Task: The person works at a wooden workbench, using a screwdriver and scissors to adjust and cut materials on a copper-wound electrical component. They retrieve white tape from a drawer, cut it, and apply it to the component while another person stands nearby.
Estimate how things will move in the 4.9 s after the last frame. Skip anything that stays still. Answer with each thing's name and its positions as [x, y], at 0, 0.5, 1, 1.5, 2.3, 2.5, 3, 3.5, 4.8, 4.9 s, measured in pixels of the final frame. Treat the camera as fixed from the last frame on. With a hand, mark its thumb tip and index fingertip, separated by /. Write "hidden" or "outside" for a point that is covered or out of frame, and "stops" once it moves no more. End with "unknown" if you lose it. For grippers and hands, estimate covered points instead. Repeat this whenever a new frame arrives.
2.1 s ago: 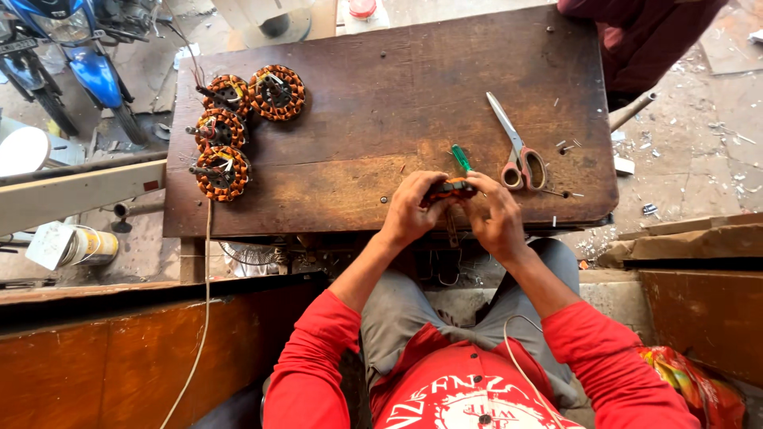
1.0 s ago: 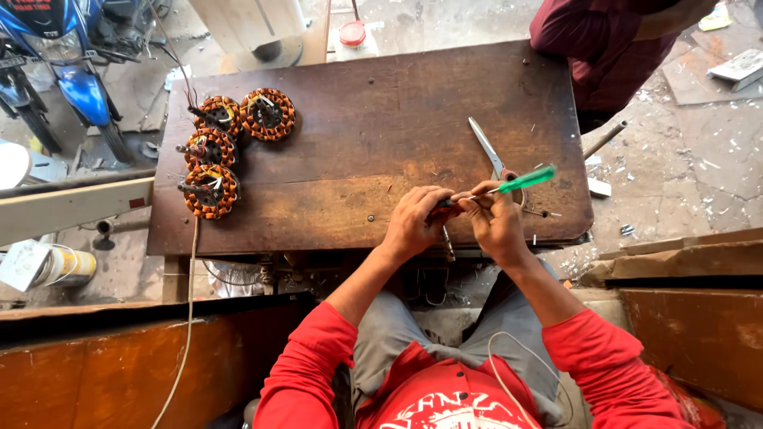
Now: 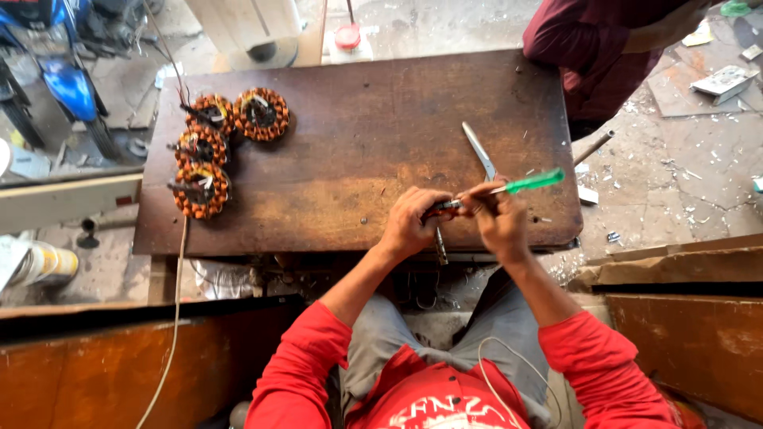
green-handled screwdriver: [515, 187] [497, 221] [514, 193] [549, 138] [461, 162] stops
left hand: [444, 213]/[448, 194] [445, 215]/[451, 193] [441, 218]/[446, 196] [437, 215]/[442, 192] [436, 208]/[426, 184] [434, 212]/[430, 191] [435, 217]/[432, 199] [437, 217]/[434, 200] [440, 208]/[439, 190] [441, 213]/[437, 189]
right hand: [466, 195]/[466, 193] [457, 207]/[460, 205] [466, 201]/[467, 204] [529, 147]/[521, 140] [460, 195]/[460, 182] [446, 205]/[438, 185] [445, 216]/[437, 199] [443, 216]/[438, 201] [474, 186]/[482, 153] [481, 185]/[491, 163]

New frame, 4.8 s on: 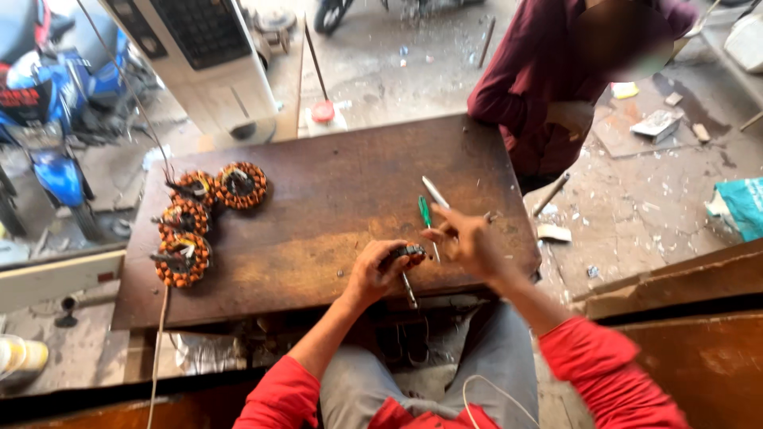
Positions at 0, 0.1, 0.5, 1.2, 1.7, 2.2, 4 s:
copper-wound fan stator with shaft: [405, 256] [403, 255] [367, 246] [330, 232] stops
left hand: [405, 260]/[403, 243] [407, 265]/[400, 243] [362, 234]/[358, 225] [314, 233]/[287, 226] [302, 335]/[282, 333] [282, 394]/[285, 395] [315, 252]/[296, 246]
right hand: [431, 237]/[435, 207] [439, 235]/[445, 215] [445, 243]/[451, 232] [448, 237]/[451, 232] [453, 234]/[453, 228] [463, 226]/[461, 216] [484, 303]/[489, 295]

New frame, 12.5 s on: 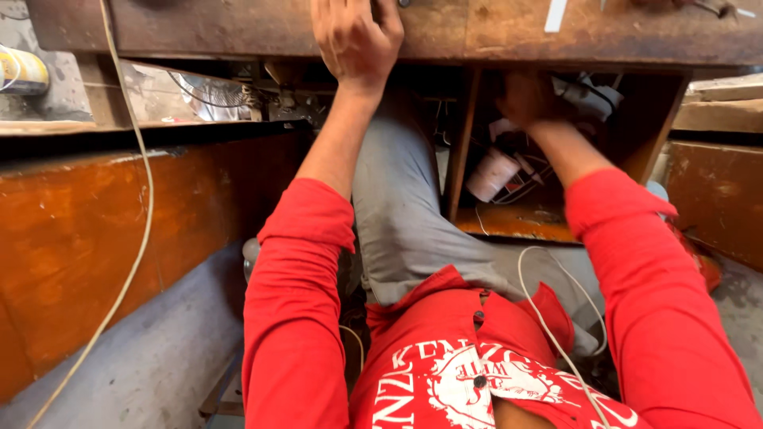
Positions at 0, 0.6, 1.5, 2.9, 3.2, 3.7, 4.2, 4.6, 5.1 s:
right hand: [500, 81]/[503, 60] [519, 84]/[517, 57] [491, 89]/[495, 69] [469, 75]/[475, 44] [508, 112]/[507, 102] [627, 21]/[625, 22] [522, 42]/[527, 26] [534, 83]/[535, 64] [531, 90]/[532, 69]

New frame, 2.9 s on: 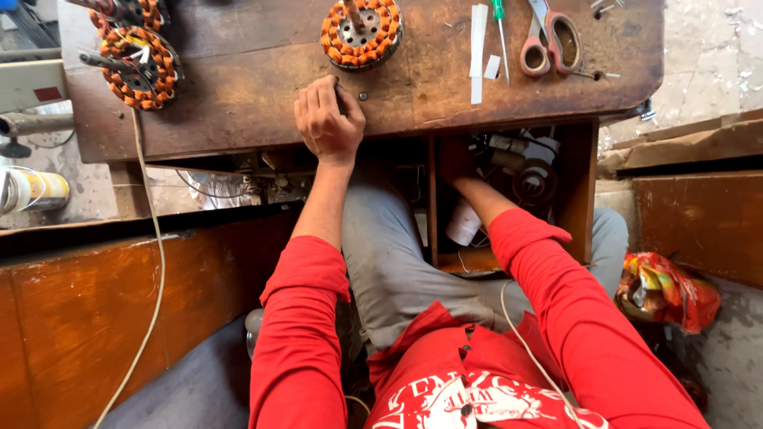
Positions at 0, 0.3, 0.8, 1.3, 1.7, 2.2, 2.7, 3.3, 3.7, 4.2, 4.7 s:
long white tape strip: hidden hidden hidden hidden hidden hidden hidden [480, 171] [506, 56] [494, 71] [494, 71]
right hand: [435, 147]/[435, 123] [462, 173]/[461, 165] [524, 99]/[523, 100] [473, 117]/[475, 105] [490, 147]/[489, 132] [487, 153]/[486, 136] [466, 137]/[467, 125] [497, 143]/[494, 138] [532, 14]/[535, 14] [541, 117]/[536, 112] [506, 157]/[515, 152]

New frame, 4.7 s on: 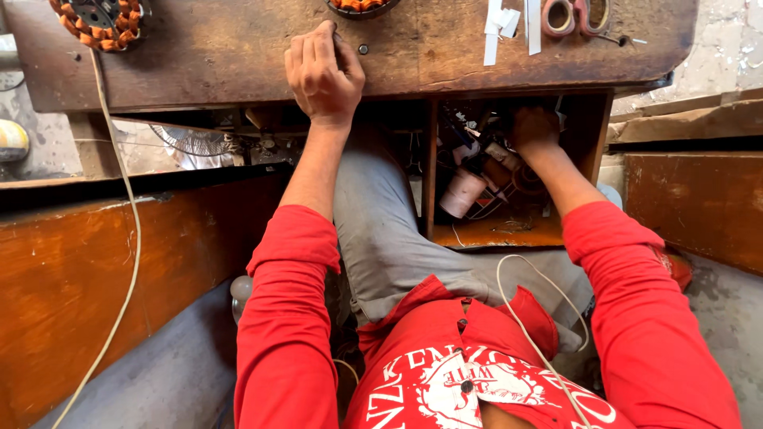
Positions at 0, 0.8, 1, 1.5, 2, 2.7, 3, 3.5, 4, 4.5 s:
short white tape strip: hidden [535, 147] [538, 147] outside outside outside outside outside outside outside
right hand: [509, 124]/[518, 118] [527, 148]/[533, 138] [545, 140]/[548, 122] outside [553, 13]/[550, 4] [523, 14]/outside [531, 13]/[540, 19] [528, 11]/[533, 18] [530, 11]/[538, 15] [489, 92]/[491, 97]

